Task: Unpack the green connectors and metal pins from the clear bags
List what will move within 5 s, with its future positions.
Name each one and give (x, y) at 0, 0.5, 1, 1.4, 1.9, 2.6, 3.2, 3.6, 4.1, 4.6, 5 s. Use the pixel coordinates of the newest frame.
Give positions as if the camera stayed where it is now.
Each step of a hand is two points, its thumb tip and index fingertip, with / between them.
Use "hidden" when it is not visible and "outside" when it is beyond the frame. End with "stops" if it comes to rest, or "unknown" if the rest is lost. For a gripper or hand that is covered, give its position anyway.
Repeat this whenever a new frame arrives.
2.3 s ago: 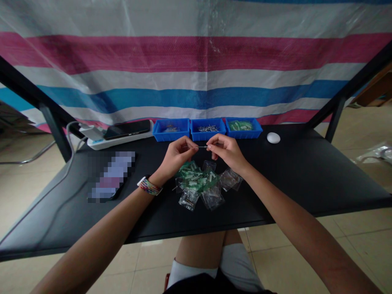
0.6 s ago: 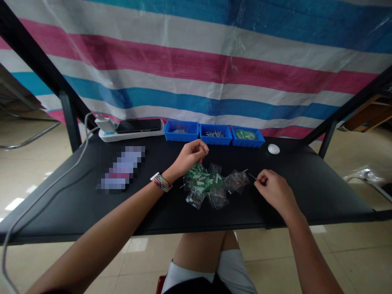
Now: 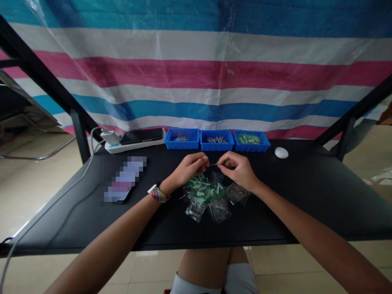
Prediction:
thin metal pin: (213, 165) (221, 162) (224, 161) (222, 163) (222, 164) (221, 163) (222, 165) (220, 165) (254, 125) hidden hidden
left hand: (210, 158)/(208, 168) (216, 163)/(209, 169) (216, 164)/(211, 165) (214, 164)/(211, 161) (216, 164)/(210, 171) (215, 164)/(211, 168) (217, 165)/(211, 168) (216, 166)/(212, 165) stops
right hand: (219, 166)/(220, 167) (221, 168)/(222, 163) (225, 161)/(224, 168) (222, 167)/(225, 167) (222, 168)/(224, 165) (222, 165)/(223, 169) (222, 169)/(223, 164) (222, 165)/(224, 166) (257, 138)/(255, 133) (244, 151)/(241, 151) (252, 180)/(252, 178)

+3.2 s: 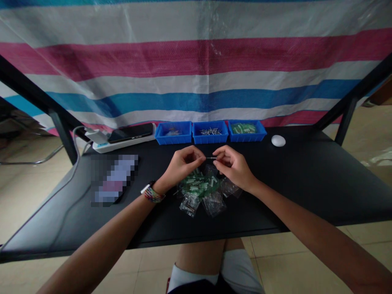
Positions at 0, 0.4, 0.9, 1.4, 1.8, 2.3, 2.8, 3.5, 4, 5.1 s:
thin metal pin: (211, 158) (210, 159) (244, 113) hidden hidden hidden hidden hidden hidden hidden
thin metal pin: (245, 170) (245, 170) (245, 170) (245, 170) (246, 168) (225, 152) (214, 160) (212, 160) stops
right hand: (214, 163)/(215, 157) (213, 158)/(216, 159) (249, 127)/(247, 122) (237, 142)/(235, 142) (247, 171)/(247, 169) (233, 154)/(234, 153) (221, 162)/(220, 158) (216, 164)/(220, 161) (214, 164)/(219, 157) (212, 165)/(217, 162)

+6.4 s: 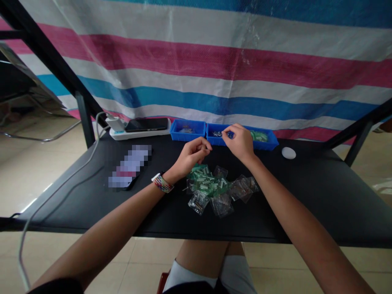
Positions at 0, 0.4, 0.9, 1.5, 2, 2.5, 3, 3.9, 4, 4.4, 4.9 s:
thin metal pin: (184, 189) (184, 189) (199, 171) (214, 150) stops
left hand: (210, 150)/(210, 150) (200, 142)/(200, 141) (197, 139)/(197, 138) (212, 150)/(209, 156) (214, 150)/(208, 153) (212, 150)/(209, 155) (214, 148)/(209, 154) (215, 151)/(210, 151) (215, 151)/(210, 150) (214, 150)/(208, 147) (215, 150)/(209, 154)
right hand: (224, 132)/(224, 136) (190, 181)/(189, 181) (185, 183)/(184, 187) (218, 151)/(222, 150) (219, 147)/(221, 153) (218, 150)/(220, 148) (222, 145)/(223, 147) (223, 143)/(224, 152) (221, 144)/(224, 152) (220, 147)/(221, 151) (219, 149)/(222, 149)

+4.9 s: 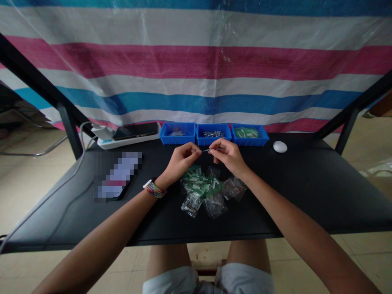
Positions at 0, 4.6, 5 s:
left hand: (204, 152)/(199, 157) (211, 288)/outside (223, 185)/(228, 189)
right hand: (208, 151)/(212, 150) (243, 190)/(234, 187) (239, 189)/(231, 181)

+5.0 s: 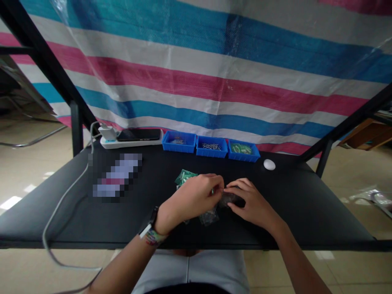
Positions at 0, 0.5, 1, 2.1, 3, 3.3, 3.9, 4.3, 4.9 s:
small clear plastic bag: (228, 198) (228, 165) (213, 162) (213, 166) (215, 167) (217, 167) (218, 165) (217, 165) (188, 139)
left hand: (218, 192)/(222, 196) (231, 163)/(228, 166) (215, 156)/(211, 165) (217, 172)/(211, 175) (210, 156)/(200, 180) (215, 162)/(210, 178) (216, 165)/(214, 172) (212, 157)/(209, 177) (187, 139)/(186, 139)
right hand: (231, 200)/(224, 191) (226, 168)/(226, 171) (214, 170)/(214, 167) (215, 172)/(219, 174) (220, 169)/(219, 170) (222, 170)/(217, 170) (221, 167)/(220, 162) (223, 168)/(221, 169) (231, 161)/(228, 160)

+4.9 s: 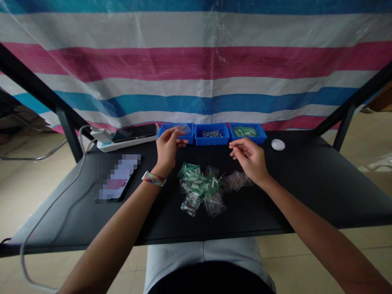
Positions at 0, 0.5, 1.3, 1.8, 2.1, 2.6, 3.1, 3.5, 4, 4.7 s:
small clear plastic bag: (233, 181) (233, 181) (229, 165) (219, 156) stops
left hand: (182, 130)/(182, 131) (177, 136)/(179, 132) (186, 140)/(187, 138) (221, 163)/(215, 167) (220, 159)/(214, 164) (213, 149)/(205, 170) (219, 158)/(218, 162) (218, 158)/(214, 157) (219, 156)/(210, 162) (218, 158)/(215, 157)
right hand: (233, 148)/(230, 147) (235, 173)/(231, 171) (232, 172)/(233, 166) (220, 166)/(220, 149) (222, 162)/(222, 150) (223, 159)/(225, 157) (227, 157)/(223, 159) (226, 155)/(225, 148) (221, 158)/(223, 157) (226, 158)/(220, 158)

